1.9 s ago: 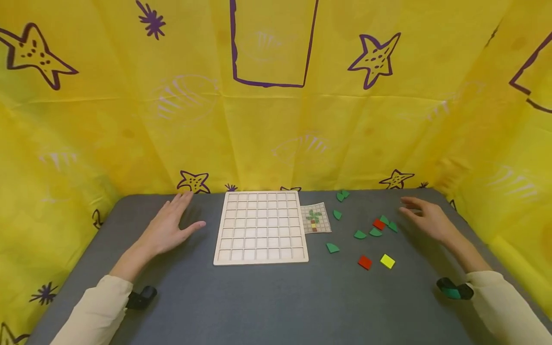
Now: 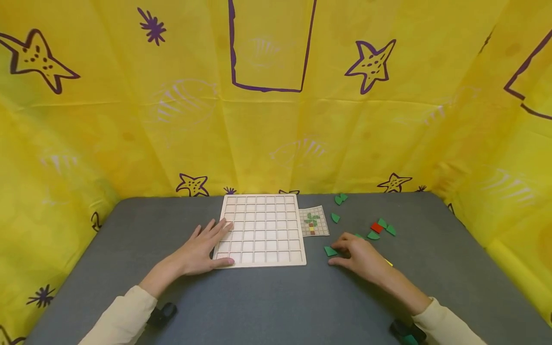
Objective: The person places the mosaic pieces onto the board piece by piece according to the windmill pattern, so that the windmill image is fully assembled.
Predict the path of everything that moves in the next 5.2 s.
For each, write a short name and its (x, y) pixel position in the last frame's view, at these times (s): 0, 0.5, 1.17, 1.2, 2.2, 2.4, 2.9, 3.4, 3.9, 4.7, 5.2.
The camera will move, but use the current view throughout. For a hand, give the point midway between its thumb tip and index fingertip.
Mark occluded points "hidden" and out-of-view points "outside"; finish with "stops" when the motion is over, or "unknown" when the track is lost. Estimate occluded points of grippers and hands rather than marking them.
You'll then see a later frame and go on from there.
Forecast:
green quarter-circle mosaic piece: (330, 251) (328, 251) (325, 248) (325, 247) (308, 224) (301, 221) (288, 213) (271, 211) (263, 208) stops
right hand: (327, 259) (324, 257) (320, 252) (320, 252) (304, 223) (297, 219) (281, 210) (266, 209) (257, 206) stops

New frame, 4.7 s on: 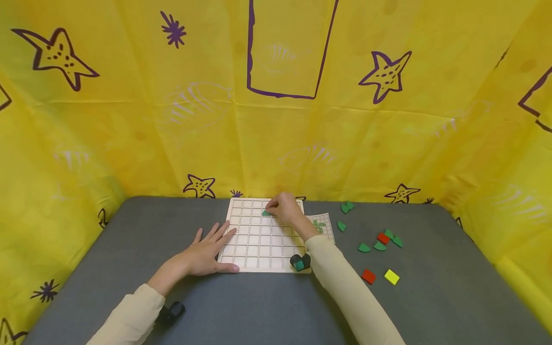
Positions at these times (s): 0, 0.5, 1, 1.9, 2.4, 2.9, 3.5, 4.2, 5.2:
green quarter-circle mosaic piece: (342, 226) (342, 226) (342, 226) (342, 226) (342, 226) (342, 226) (341, 225) (338, 223) (312, 212)
right hand: (262, 212) (266, 210) (278, 207) (310, 212) (335, 215) (340, 225) (340, 226) (338, 221) (311, 211)

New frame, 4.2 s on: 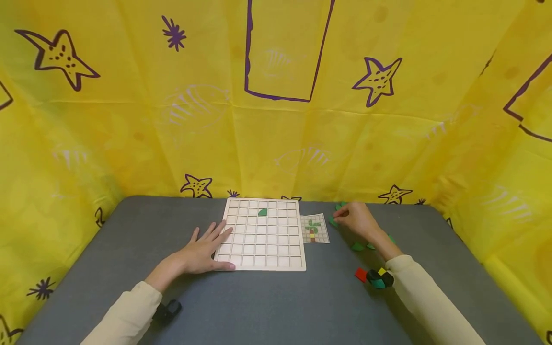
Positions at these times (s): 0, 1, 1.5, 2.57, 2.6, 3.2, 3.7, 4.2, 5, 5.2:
green quarter-circle mosaic piece: (333, 222) (308, 211) (287, 216) (263, 220) stops
right hand: (332, 220) (306, 211) (284, 216) (259, 218) (259, 218) (260, 218) (269, 213) (280, 214) (307, 227) (314, 229)

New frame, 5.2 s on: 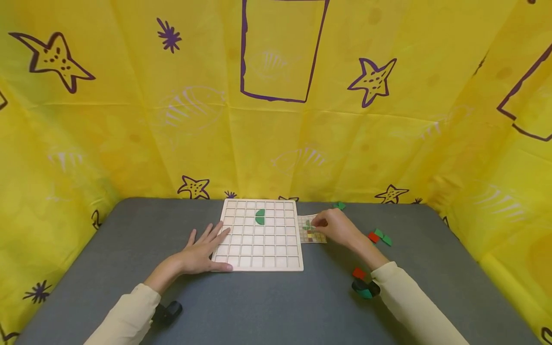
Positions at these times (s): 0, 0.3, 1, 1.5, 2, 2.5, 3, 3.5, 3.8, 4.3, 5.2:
green quarter-circle mosaic piece: (354, 247) (354, 247) (354, 247) (353, 247) (354, 248) (350, 241) (337, 231) (327, 224) (318, 221) (301, 218) (270, 220)
right hand: (311, 229) (325, 235) (348, 246) (349, 250) (352, 253) (346, 242) (333, 233) (322, 224) (313, 221) (298, 217) (267, 219)

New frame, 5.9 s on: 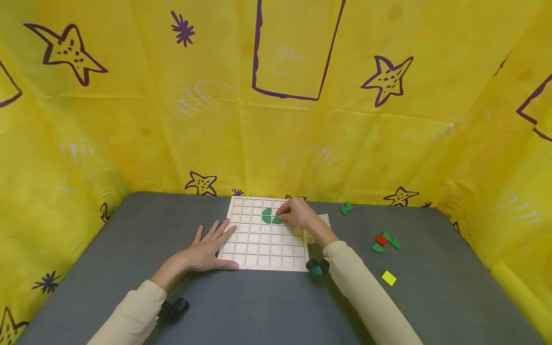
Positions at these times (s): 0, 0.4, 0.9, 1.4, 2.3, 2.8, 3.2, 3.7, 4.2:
right hand: (274, 219) (273, 220) (281, 214) (303, 215) (333, 227) (350, 232) (365, 242) (376, 251) (373, 251)

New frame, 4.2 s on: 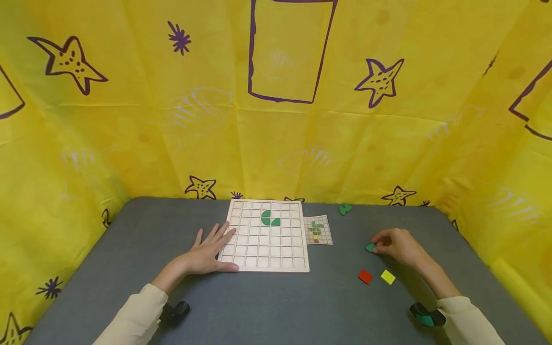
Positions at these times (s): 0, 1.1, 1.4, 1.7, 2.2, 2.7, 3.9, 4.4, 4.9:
green quarter-circle mosaic piece: (371, 248) (347, 229) (338, 227) (325, 223) (302, 220) (286, 221) stops
right hand: (371, 250) (345, 228) (336, 226) (322, 225) (300, 221) (282, 221) (290, 220) (312, 218) (339, 221)

